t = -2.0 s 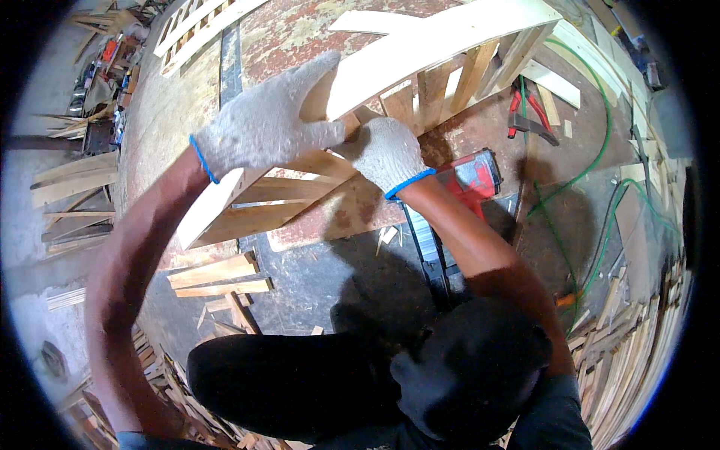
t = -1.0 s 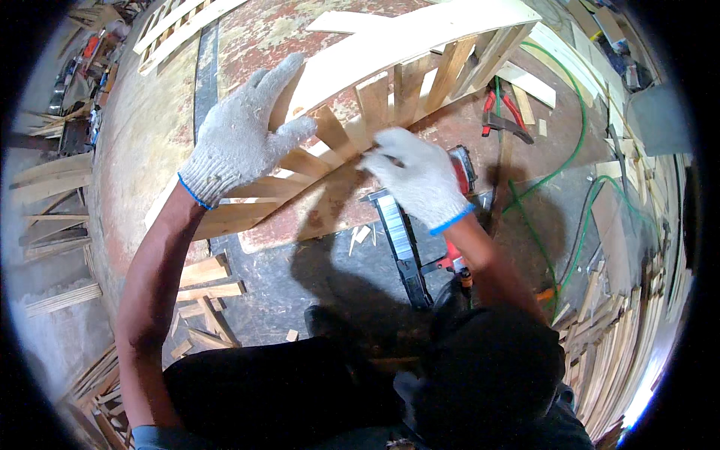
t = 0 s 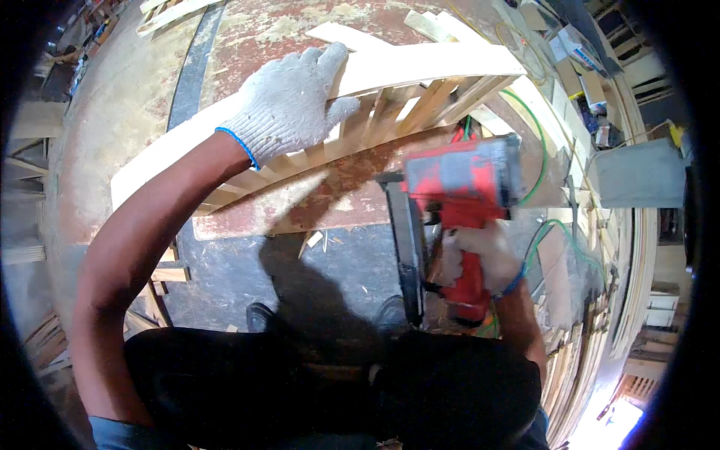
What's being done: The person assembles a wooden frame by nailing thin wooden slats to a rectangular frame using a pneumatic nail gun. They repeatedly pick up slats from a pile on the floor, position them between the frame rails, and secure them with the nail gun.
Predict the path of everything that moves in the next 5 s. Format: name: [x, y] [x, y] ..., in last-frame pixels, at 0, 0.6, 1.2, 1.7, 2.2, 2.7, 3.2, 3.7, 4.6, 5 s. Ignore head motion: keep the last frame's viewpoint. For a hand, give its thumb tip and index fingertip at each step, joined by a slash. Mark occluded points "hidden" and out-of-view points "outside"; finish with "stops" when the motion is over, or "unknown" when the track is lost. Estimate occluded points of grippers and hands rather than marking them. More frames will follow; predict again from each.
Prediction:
slatted wooden frame with curved rails: [321, 118] [312, 124] [294, 125] [303, 121] [295, 126] [282, 137] [273, 133] [278, 128] [261, 134] [268, 135]
red pneumatic nail gun: [456, 214] [508, 105] [457, 60] [456, 43] [440, 57] [437, 64] [412, 68] [408, 69] [386, 61] [366, 66]
left hand: [346, 98]/[336, 45] [353, 97]/[337, 59] [353, 99]/[335, 65] [366, 98]/[348, 60] [354, 111]/[341, 61] [317, 119]/[320, 57] [300, 118]/[280, 68] [333, 106]/[297, 85] [315, 114]/[287, 79] [320, 113]/[293, 80]
right hand: [453, 239]/[448, 238] [536, 110]/[540, 162] [487, 55]/[490, 79] [484, 39]/[500, 66] [466, 51]/[472, 64] [452, 63]/[476, 89] [444, 66]/[473, 105] [452, 76]/[478, 127] [453, 58]/[471, 104] [439, 57]/[469, 110]

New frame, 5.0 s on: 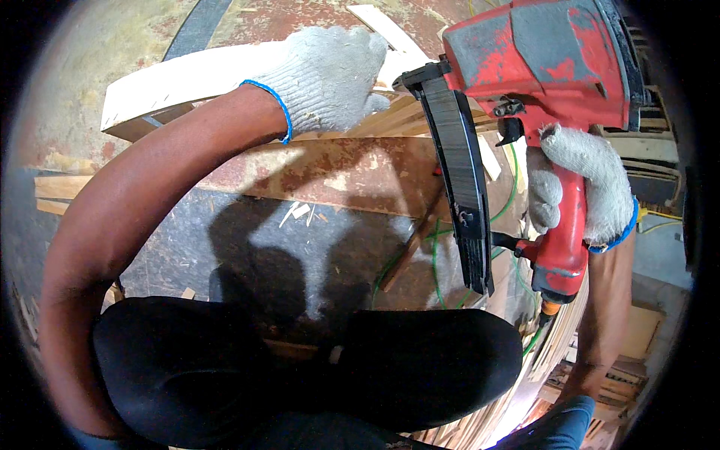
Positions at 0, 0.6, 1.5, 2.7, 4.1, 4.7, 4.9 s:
slatted wooden frame with curved rails: [315, 96] [313, 95] [331, 95] [349, 88] [296, 78] stops
red pneumatic nail gun: [534, 126] [535, 120] [557, 178] [492, 222] [535, 115] [537, 95] [537, 93]
left hand: [380, 96]/[364, 54] [371, 100]/[363, 55] [358, 87]/[354, 36] [370, 67]/[387, 31] [381, 74]/[378, 49] stops
right hand: [549, 131]/[546, 169] [544, 117]/[540, 145] [570, 180]/[560, 206] [493, 247]/[487, 267] [549, 116]/[541, 136] [550, 93]/[554, 118] [549, 95]/[549, 116]

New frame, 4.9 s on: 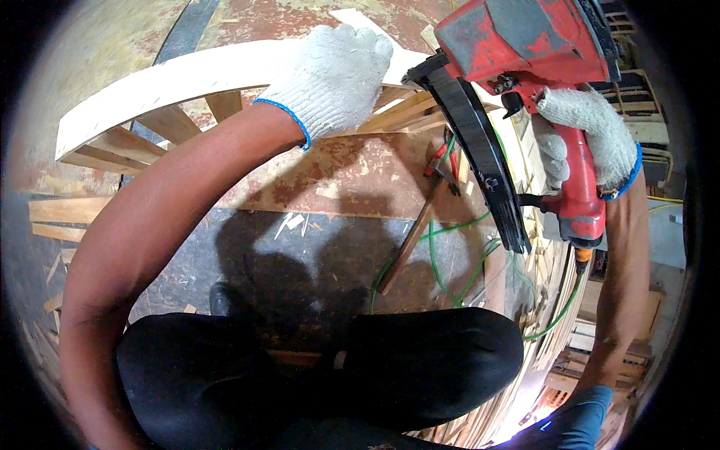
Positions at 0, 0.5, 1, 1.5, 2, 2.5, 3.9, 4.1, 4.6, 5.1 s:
slatted wooden frame with curved rails: [281, 92] [281, 94] [273, 94] [385, 101] [385, 101] [364, 108] [325, 93] [326, 93] [325, 94] [336, 99]
red pneumatic nail gun: [526, 96] [525, 93] [533, 125] [520, 211] [511, 214] [525, 206] [550, 132] [551, 132] [550, 127] [567, 151]
left hand: [368, 82]/[365, 58] [367, 81]/[364, 58] [379, 86]/[371, 58] [451, 287]/[467, 201] [437, 85]/[420, 52] [427, 95]/[425, 51] [428, 94]/[421, 66] [427, 95]/[423, 67] [428, 96]/[422, 70] [412, 95]/[415, 63]
right hand: [539, 97]/[539, 118] [540, 91]/[548, 126] [548, 128]/[552, 152] [522, 227]/[516, 234] [510, 226]/[502, 220] [525, 218]/[518, 207] [560, 130]/[554, 144] [559, 126]/[556, 142] [555, 124]/[553, 138] [567, 155]/[562, 171]

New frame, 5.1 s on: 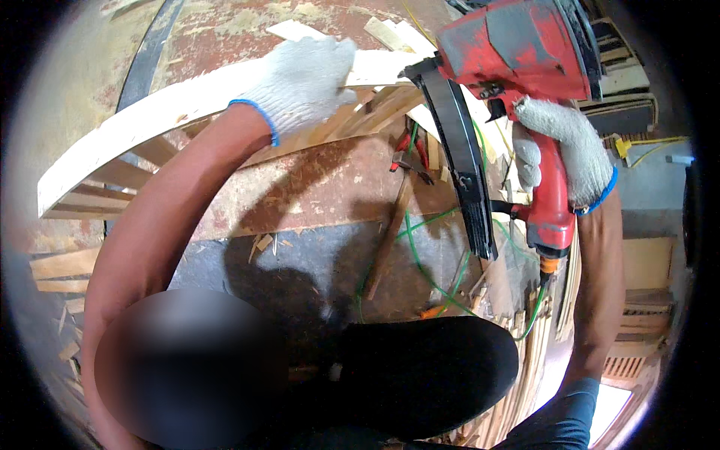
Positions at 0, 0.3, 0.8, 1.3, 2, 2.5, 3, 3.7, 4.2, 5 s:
slatted wooden frame with curved rails: [253, 118] [266, 123] [270, 117] [256, 115] [246, 117] [245, 117] [244, 115] [252, 114] [237, 120] [216, 119]
red pneumatic nail gun: [518, 103] [527, 151] [528, 162] [514, 124] [506, 92] [504, 96] [488, 206] [429, 273] [436, 271] [436, 271]
left hand: [340, 93]/[337, 59] [321, 99]/[333, 45] [370, 90]/[379, 52] [372, 93]/[381, 56] [380, 99]/[382, 57] [378, 98]/[382, 48] [372, 99]/[379, 50] [270, 124]/[291, 55] [166, 190]/[157, 158] [185, 206]/[174, 213]
right hand: [517, 107]/[518, 128] [524, 145]/[525, 172] [526, 158]/[520, 179] [516, 116]/[509, 135] [511, 83]/[523, 114] [507, 87]/[520, 117] [479, 217]/[483, 217] [430, 286]/[441, 277] [402, 248]/[400, 250] [305, 212]/[311, 203]

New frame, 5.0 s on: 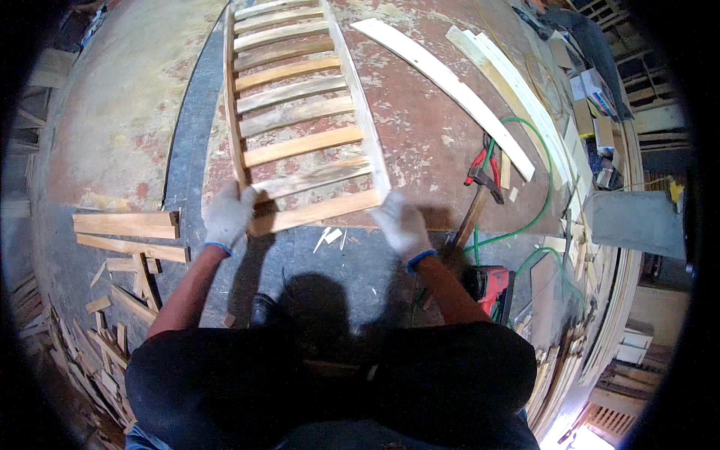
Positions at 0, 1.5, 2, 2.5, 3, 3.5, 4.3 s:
slatted wooden frame with curved rails: [298, 107] [275, 123] stops
short pale wooden slat: hidden [110, 354] [110, 354] [110, 354] [110, 354] [107, 345] [102, 265]
left hand: [256, 187]/[242, 192] [159, 290]/[149, 290] [135, 307]/[130, 303] [166, 357]/[167, 355] [167, 358]/[167, 356] [129, 360]/[126, 363] [124, 284]/[119, 285]
right hand: [376, 212]/[383, 204] [348, 255]/[347, 256] [349, 216]/[345, 222] [338, 217]/[341, 220] [336, 219]/[334, 222] [352, 215]/[348, 217] [360, 219]/[359, 225]

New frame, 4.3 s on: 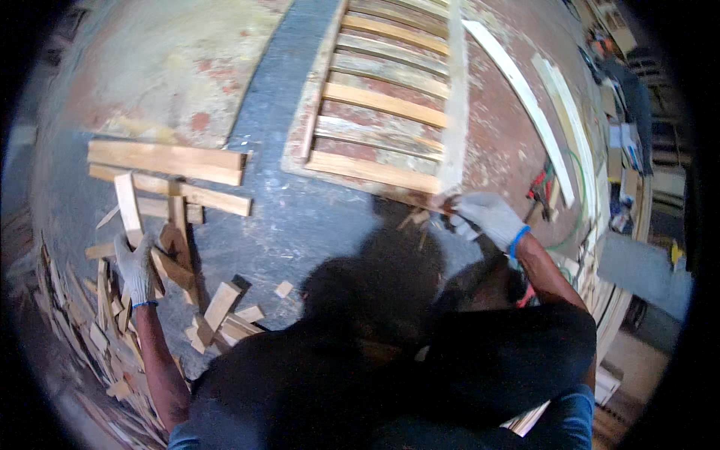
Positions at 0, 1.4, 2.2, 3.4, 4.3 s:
short pale wooden slat: [129, 210] [389, 207] [367, 208] [164, 253] [186, 246]
left hand: [150, 236]/[141, 236] [377, 214]/[375, 210] [378, 230]/[381, 218] [176, 271]/[176, 277] [178, 347]/[174, 346]
right hand: [459, 206]/[452, 211] [430, 245]/[420, 237] [438, 248]/[432, 247] [438, 237]/[432, 245] [462, 227]/[456, 235]

